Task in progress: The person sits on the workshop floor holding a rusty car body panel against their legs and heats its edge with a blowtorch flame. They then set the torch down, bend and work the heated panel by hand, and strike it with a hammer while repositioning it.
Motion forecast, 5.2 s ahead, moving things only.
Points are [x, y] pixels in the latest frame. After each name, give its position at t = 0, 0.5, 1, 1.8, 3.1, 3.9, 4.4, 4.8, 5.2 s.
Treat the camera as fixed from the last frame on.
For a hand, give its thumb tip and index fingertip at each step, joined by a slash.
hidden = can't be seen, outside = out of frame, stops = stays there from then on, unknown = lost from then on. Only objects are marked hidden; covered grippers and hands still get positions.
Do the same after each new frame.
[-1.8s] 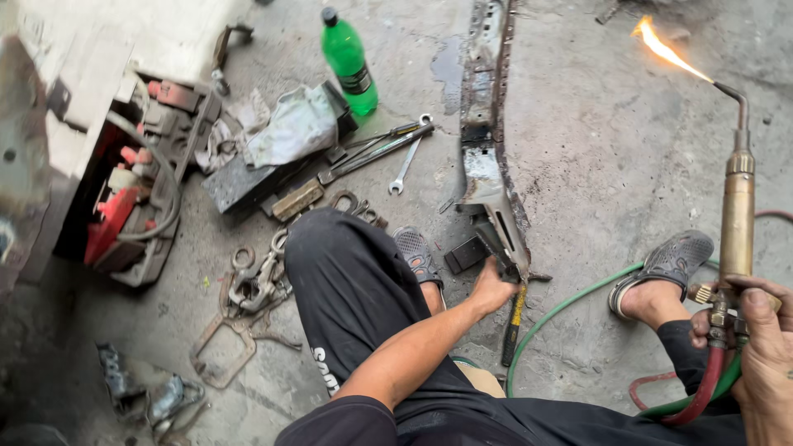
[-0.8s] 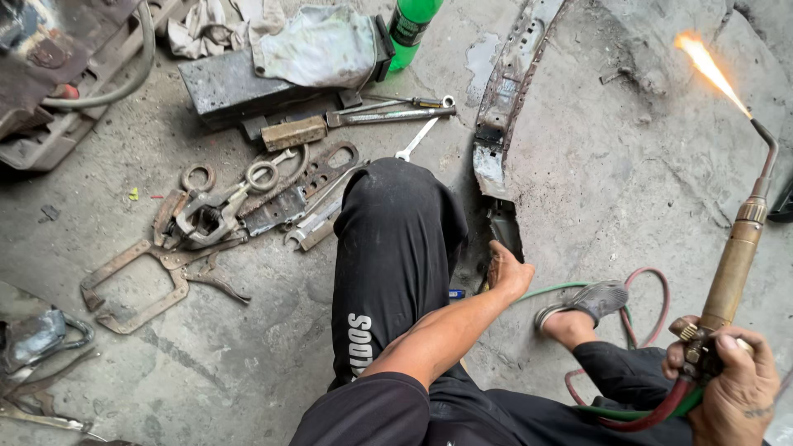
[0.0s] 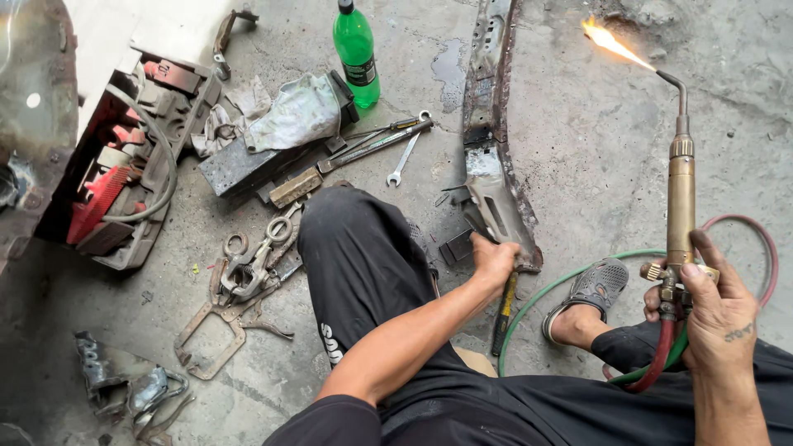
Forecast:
brass gas blowtorch with hoses: [682, 198] [669, 216] [674, 217] [677, 233] [637, 178] [618, 150] [624, 133] [621, 134] [607, 139]
long rusty car body pillar panel: [484, 146] [451, 142] [446, 154] [434, 154] [522, 166] [512, 168] [525, 174] stops
left hand: [516, 240]/[492, 226] [400, 225]/[380, 207] [440, 270]/[415, 239] [452, 265]/[450, 243] [494, 266]/[515, 243] [490, 287]/[507, 266] [528, 303]/[539, 277] [546, 306]/[553, 278] [548, 308]/[557, 280]
right hand: [687, 264]/[694, 240] [661, 277]/[671, 245] [661, 287]/[675, 251] [657, 303]/[670, 266] [644, 234]/[650, 206] [632, 195]/[635, 168] [637, 175]/[647, 153] [637, 175]/[646, 149] [625, 180]/[631, 151]

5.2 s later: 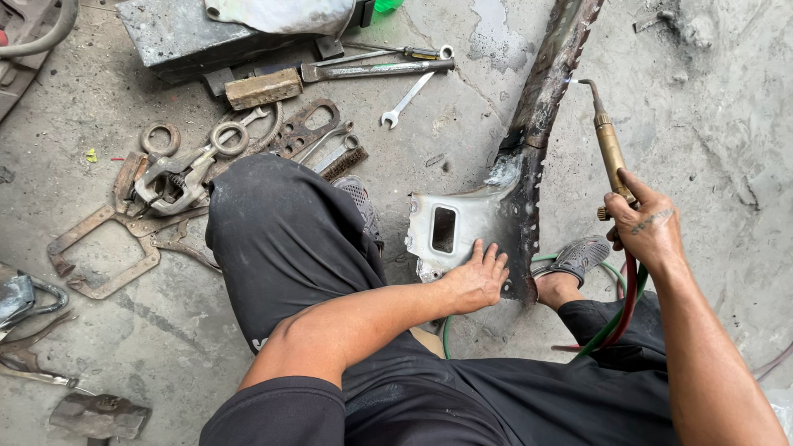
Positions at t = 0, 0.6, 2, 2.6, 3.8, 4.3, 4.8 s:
left hand: [490, 289]/[505, 264] [495, 294]/[509, 268] [496, 300]/[513, 283] stops
right hand: [611, 199]/[624, 171] [606, 189]/[615, 162] [597, 205]/[610, 163] [602, 203]/[612, 164] [595, 202]/[608, 162] [594, 187]/[609, 167] [594, 190]/[606, 166]

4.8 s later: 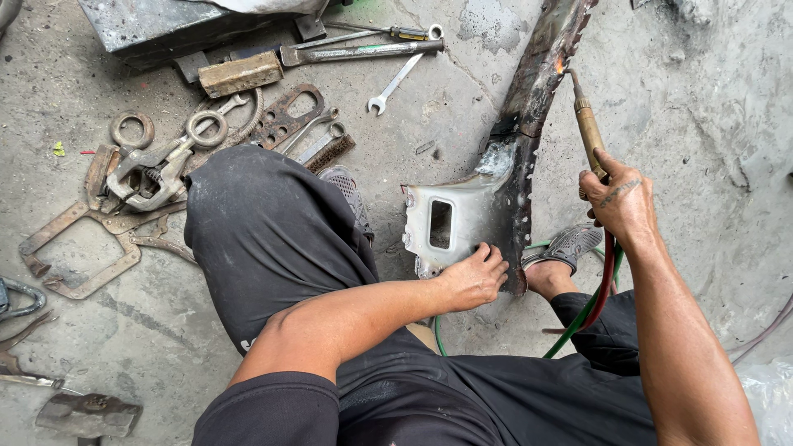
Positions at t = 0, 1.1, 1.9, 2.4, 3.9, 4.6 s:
right hand: [587, 176]/[600, 151] [578, 175]/[589, 148] [578, 174]/[589, 149] [583, 197]/[595, 154] [586, 196]/[597, 155] [577, 193]/[590, 152]

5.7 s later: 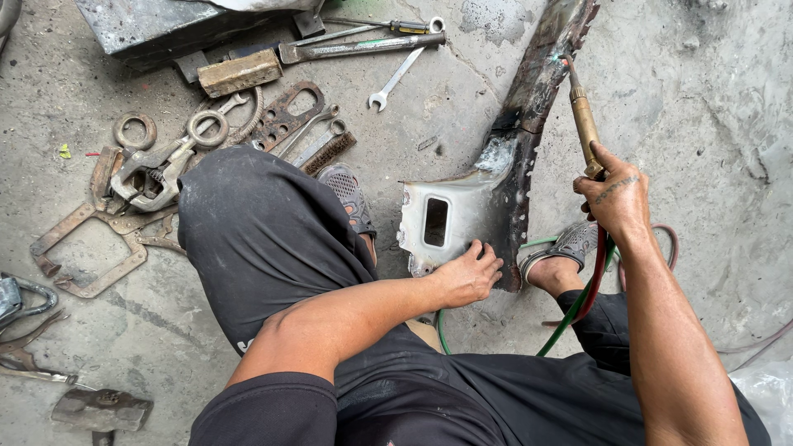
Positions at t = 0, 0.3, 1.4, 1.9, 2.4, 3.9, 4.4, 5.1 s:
brass gas blowtorch with hoses: [585, 123] [587, 123] [587, 124] [582, 121] [576, 116] [579, 109] stops
right hand: [579, 186]/[595, 144] [581, 187]/[594, 144] [581, 187]/[594, 144] [576, 186]/[590, 141] [579, 179]/[586, 137] [583, 151]/[588, 123] [589, 162]/[586, 126] [594, 157]/[590, 120]

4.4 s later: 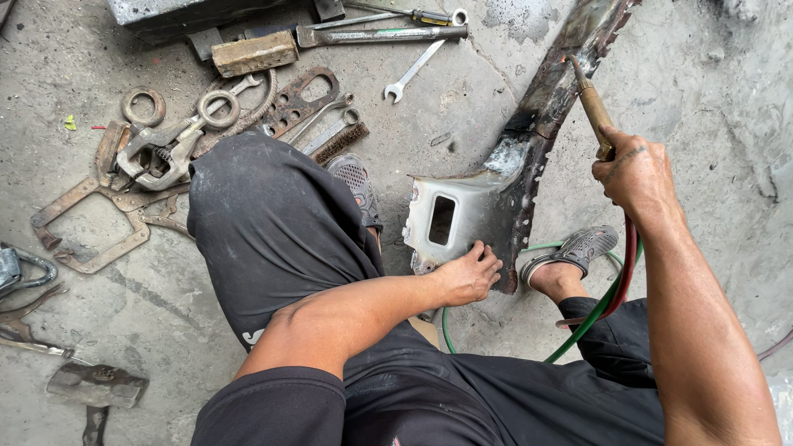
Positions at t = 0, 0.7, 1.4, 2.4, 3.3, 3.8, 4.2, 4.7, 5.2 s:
brass gas blowtorch with hoses: [596, 113] [597, 108] [606, 101] [610, 99] [604, 99] [600, 97] [597, 100] [593, 101] [588, 99]
right hand: [601, 169]/[602, 132] [607, 164]/[606, 127] [616, 155]/[613, 113] [619, 164]/[618, 111] [609, 140]/[613, 119] [602, 140]/[609, 111] [602, 143]/[607, 113] [593, 143]/[599, 114] [590, 144]/[598, 113]

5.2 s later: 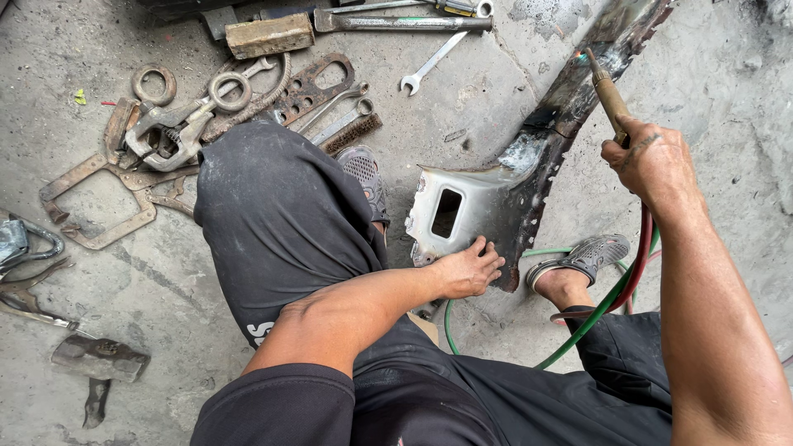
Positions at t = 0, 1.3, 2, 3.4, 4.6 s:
brass gas blowtorch with hoses: [612, 102] [614, 104] [629, 106] [646, 118] [653, 123]
right hand: [610, 149]/[621, 118] [612, 148]/[621, 119] [627, 156]/[637, 126] [640, 173]/[655, 143] [646, 179]/[663, 148]

